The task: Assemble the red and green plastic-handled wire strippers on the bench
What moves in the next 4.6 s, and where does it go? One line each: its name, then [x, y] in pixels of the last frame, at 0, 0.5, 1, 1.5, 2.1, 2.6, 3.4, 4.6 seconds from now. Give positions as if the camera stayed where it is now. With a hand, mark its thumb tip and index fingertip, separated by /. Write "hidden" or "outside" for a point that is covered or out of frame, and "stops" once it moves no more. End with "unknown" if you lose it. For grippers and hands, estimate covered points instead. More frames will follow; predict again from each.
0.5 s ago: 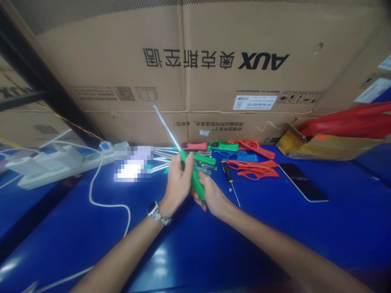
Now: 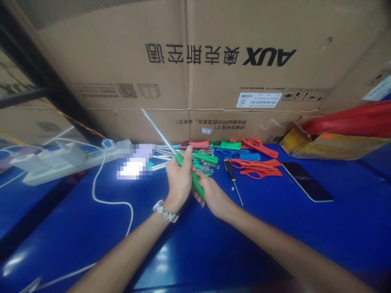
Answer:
green-handled tool with long metal shaft: [182, 161] [175, 161] [179, 161] [183, 159] [186, 157] [184, 162] [172, 165] [182, 174]
left hand: [191, 147]/[190, 167] [187, 148]/[186, 162] [189, 148]/[191, 163] [190, 153]/[194, 159] [186, 149]/[194, 157] [183, 147]/[193, 152] [181, 165]/[174, 175] [188, 175]/[186, 180]
right hand: [196, 180]/[189, 187] [192, 187]/[190, 187] [191, 180]/[188, 184] [197, 178]/[191, 173] [192, 177]/[188, 186] [185, 189]/[192, 200] [204, 172]/[202, 170] [215, 154]/[218, 160]

